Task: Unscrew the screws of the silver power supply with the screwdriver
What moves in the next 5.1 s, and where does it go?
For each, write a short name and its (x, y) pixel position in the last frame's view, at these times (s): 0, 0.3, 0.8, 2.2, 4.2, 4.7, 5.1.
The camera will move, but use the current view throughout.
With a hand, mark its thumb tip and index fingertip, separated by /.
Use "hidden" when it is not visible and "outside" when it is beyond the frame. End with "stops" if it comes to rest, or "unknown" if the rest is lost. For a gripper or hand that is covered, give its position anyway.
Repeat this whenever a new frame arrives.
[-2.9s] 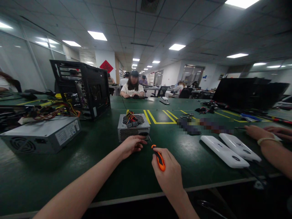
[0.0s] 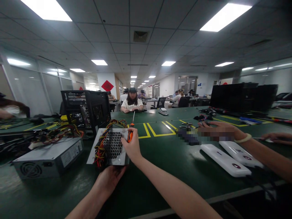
orange and black screwdriver: (131, 131) (126, 134) (122, 136) (113, 134) (50, 161) (40, 164) (79, 127)
silver power supply with honeycomb vent: (110, 148) (105, 150) (102, 153) (94, 154) (90, 155) stops
silver power supply with round fan grille: (50, 158) (50, 158) (50, 158) (50, 158) (44, 157) (31, 155) (47, 115)
left hand: (119, 166)/(121, 156) (110, 172)/(111, 164) (110, 177)/(110, 168) (88, 170)/(89, 168) (28, 154)/(27, 160) unknown
right hand: (125, 139)/(128, 130) (119, 142)/(122, 133) (114, 147)/(117, 136) (104, 144)/(107, 136) (44, 167)/(52, 161) (32, 168)/(35, 163) (68, 127)/(72, 131)

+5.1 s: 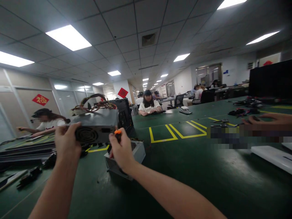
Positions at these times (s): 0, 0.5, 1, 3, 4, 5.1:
orange and black screwdriver: (118, 134) (197, 135) (195, 144) (168, 130) (200, 151) (196, 153)
silver power supply with round fan grille: (95, 126) (166, 127) (174, 141) (174, 145) (175, 144) (172, 144)
left hand: (81, 123)/(72, 126) (153, 122)/(148, 125) (164, 140)/(161, 140) (91, 154)/(90, 150) (138, 184)/(138, 187) (186, 163)/(188, 163)
right hand: (110, 135)/(113, 137) (189, 131)/(188, 134) (190, 141)/(189, 142) (166, 135)/(163, 131) (193, 143)/(192, 144) (187, 139)/(185, 143)

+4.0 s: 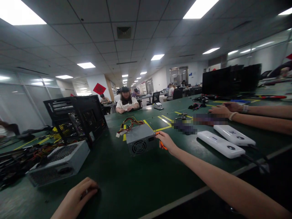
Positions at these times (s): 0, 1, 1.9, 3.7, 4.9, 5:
orange and black screwdriver: (161, 142) (159, 144) (160, 146) (156, 145) (165, 168) (165, 169)
silver power supply with round fan grille: (141, 139) (138, 140) (139, 140) (135, 139) stops
left hand: (97, 189)/(99, 192) (149, 155)/(151, 155) (128, 140)/(131, 142) (121, 146)/(120, 144) (144, 149)/(145, 150) (143, 149)/(144, 149)
right hand: (156, 136)/(155, 137) (151, 133)/(151, 136) (152, 133)/(152, 139) (151, 134)/(150, 138) (165, 170)/(160, 161) (166, 171)/(161, 162)

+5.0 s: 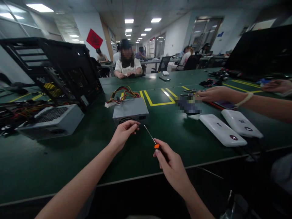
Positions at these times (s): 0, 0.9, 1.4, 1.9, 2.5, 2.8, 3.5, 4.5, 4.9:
orange and black screwdriver: (157, 148) (160, 138) (161, 133) (158, 140) (157, 142) (158, 139) (156, 139) (156, 140) (157, 140)

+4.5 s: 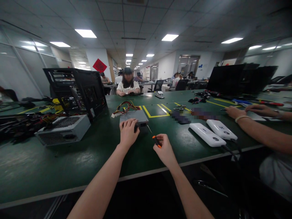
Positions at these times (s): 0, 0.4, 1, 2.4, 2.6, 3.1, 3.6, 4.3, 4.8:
orange and black screwdriver: (156, 140) (157, 138) (150, 131) (158, 138) (157, 137) (154, 136) (155, 132) (150, 134) (150, 137)
left hand: (137, 127)/(139, 121) (136, 128)/(139, 121) (136, 132)/(138, 121) (137, 130)/(137, 121) (137, 130)/(137, 121) (137, 130)/(137, 121) (132, 132)/(136, 121) (126, 123)/(123, 117) (121, 122)/(120, 119)
right hand: (155, 143)/(157, 137) (158, 140)/(156, 138) (154, 128)/(152, 129) (160, 141)/(159, 139) (160, 142)/(159, 141) (157, 142)/(154, 140) (158, 138)/(153, 136) (150, 142)/(150, 137) (149, 147)/(147, 139)

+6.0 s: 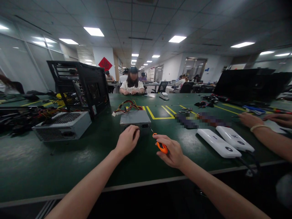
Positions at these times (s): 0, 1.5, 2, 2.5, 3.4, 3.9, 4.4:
orange and black screwdriver: (158, 141) (157, 143) (158, 141) (156, 144) (154, 146) stops
left hand: (138, 131)/(140, 129) (143, 138)/(146, 128) (144, 138)/(147, 130) (144, 139)/(147, 134) (144, 138)/(146, 132) (144, 138)/(146, 130) (144, 138)/(147, 129)
right hand: (157, 153)/(157, 143) (153, 154)/(154, 145) (155, 153)/(156, 142) (153, 157)/(156, 144) (153, 160)/(154, 148) (153, 159)/(154, 147) (151, 161)/(153, 148)

